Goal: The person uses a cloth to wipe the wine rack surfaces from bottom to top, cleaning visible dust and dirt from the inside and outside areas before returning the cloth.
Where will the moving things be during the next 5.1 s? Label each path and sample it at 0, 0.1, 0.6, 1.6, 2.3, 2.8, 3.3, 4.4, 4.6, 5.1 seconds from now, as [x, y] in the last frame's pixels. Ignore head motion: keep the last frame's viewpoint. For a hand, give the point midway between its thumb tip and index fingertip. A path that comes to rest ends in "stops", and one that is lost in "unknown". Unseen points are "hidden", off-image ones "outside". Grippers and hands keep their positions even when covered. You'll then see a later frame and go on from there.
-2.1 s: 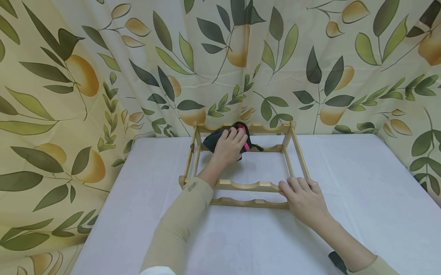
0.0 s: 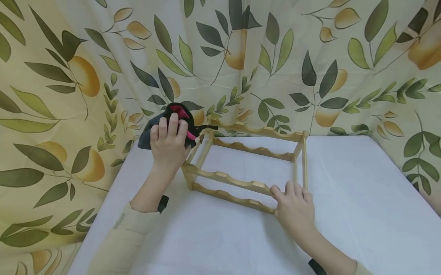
black cloth with pink trim: [170, 128] [163, 132] [156, 146] [150, 157] [149, 158] [151, 158] [152, 157] stops
wooden wine rack: [248, 163] [248, 163] [248, 164] [248, 166] [251, 167] [256, 173] [259, 175] [259, 173] [258, 173] [253, 171]
left hand: [192, 127] [186, 130] [176, 142] [168, 154] [168, 154] [168, 154] [169, 154] stops
right hand: [284, 198] [283, 197] [280, 193] [309, 174] [308, 182] [308, 199] [303, 210] [275, 214] [270, 214] [256, 213]

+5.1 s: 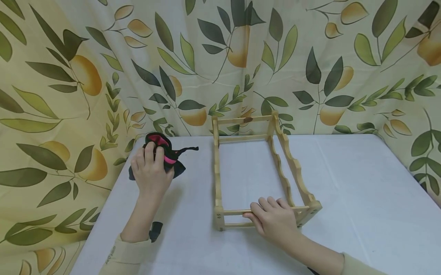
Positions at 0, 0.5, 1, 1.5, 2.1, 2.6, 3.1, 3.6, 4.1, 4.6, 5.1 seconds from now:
black cloth with pink trim: [157, 157] [158, 157] [157, 157] [157, 157] [159, 150] [165, 140] [202, 116] [234, 102] [242, 125] [240, 130] [239, 129]
wooden wine rack: [256, 171] [251, 170] [251, 171] [250, 170] [250, 171] [248, 171] [242, 174] stops
left hand: [174, 153] [174, 153] [173, 154] [173, 154] [175, 147] [186, 137] [226, 112] [261, 100] [267, 119] [266, 128] [262, 129]
right hand: [259, 213] [250, 211] [254, 208] [288, 206] [295, 212] [290, 216] [285, 224] stops

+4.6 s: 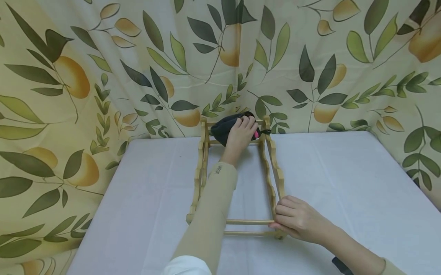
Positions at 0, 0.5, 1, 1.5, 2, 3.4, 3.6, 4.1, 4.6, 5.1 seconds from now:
black cloth with pink trim: [234, 130] [233, 129] [233, 128] [233, 129] [232, 131] [231, 140] [232, 135] [231, 138] stops
left hand: [260, 127] [256, 129] [255, 126] [254, 127] [254, 129] [255, 136] [257, 133] [256, 138] stops

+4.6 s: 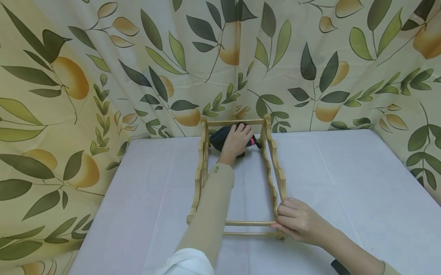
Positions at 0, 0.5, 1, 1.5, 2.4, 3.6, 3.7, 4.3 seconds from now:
black cloth with pink trim: [232, 139] [233, 140] [232, 141] [231, 133] [231, 115] [167, 148] [163, 152] [160, 154]
wooden wine rack: [239, 176] [239, 176] [239, 176] [239, 176] [239, 176] [244, 175] [248, 173] [251, 176]
left hand: [257, 138] [257, 137] [257, 136] [256, 128] [261, 107] [188, 136] [183, 139] [178, 142]

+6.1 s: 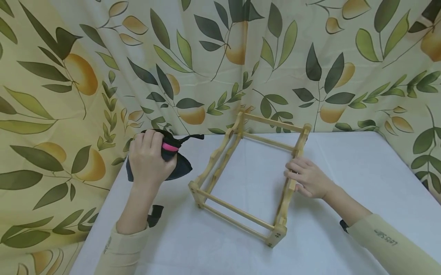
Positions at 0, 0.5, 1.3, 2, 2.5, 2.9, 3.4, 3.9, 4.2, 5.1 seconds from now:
black cloth with pink trim: [158, 155] [154, 156] [153, 157] [155, 158] [157, 159] [156, 160] [161, 161] [165, 164] [171, 167] [219, 196]
wooden wine rack: [254, 174] [256, 176] [263, 169] [263, 158] [260, 155] [260, 152] stops
left hand: [175, 144] [169, 143] [167, 144] [171, 145] [171, 146] [171, 147] [176, 148] [182, 152] [190, 157] [245, 194]
right hand: [296, 180] [292, 189] [276, 195] [258, 180] [252, 174] [253, 171] [254, 168] [262, 164] [292, 164] [323, 168]

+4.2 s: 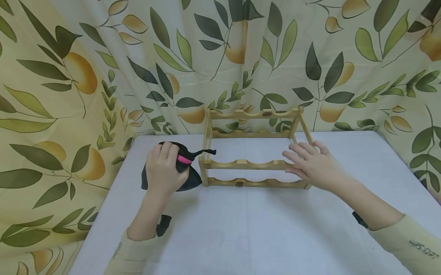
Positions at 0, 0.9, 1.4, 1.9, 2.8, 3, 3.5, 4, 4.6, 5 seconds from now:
black cloth with pink trim: [171, 166] [219, 195] [231, 194] [231, 190] [224, 189] [223, 190] [226, 188] stops
left hand: [190, 156] [245, 193] [258, 196] [255, 192] [247, 191] [246, 192] [250, 191] [248, 190] [253, 192] [251, 193]
right hand: [292, 163] [323, 167] stops

